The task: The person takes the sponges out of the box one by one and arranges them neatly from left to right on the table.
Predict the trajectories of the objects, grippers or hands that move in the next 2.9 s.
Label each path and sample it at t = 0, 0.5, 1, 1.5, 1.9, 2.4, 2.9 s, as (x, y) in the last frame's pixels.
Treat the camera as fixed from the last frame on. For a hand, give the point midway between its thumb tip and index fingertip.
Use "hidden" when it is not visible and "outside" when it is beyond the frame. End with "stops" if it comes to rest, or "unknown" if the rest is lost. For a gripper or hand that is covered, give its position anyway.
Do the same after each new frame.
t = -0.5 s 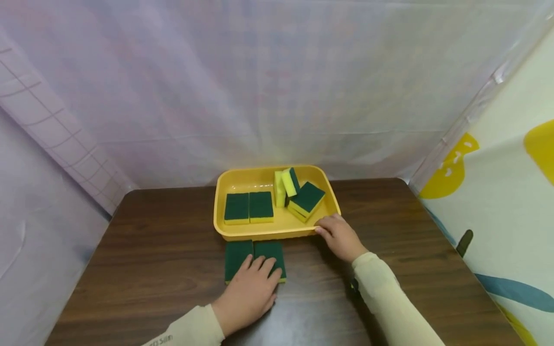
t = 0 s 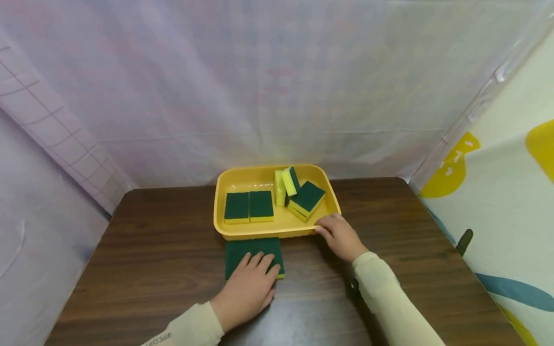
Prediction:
left hand: (276, 279) (275, 281) (274, 278) (265, 233) (245, 201) stops

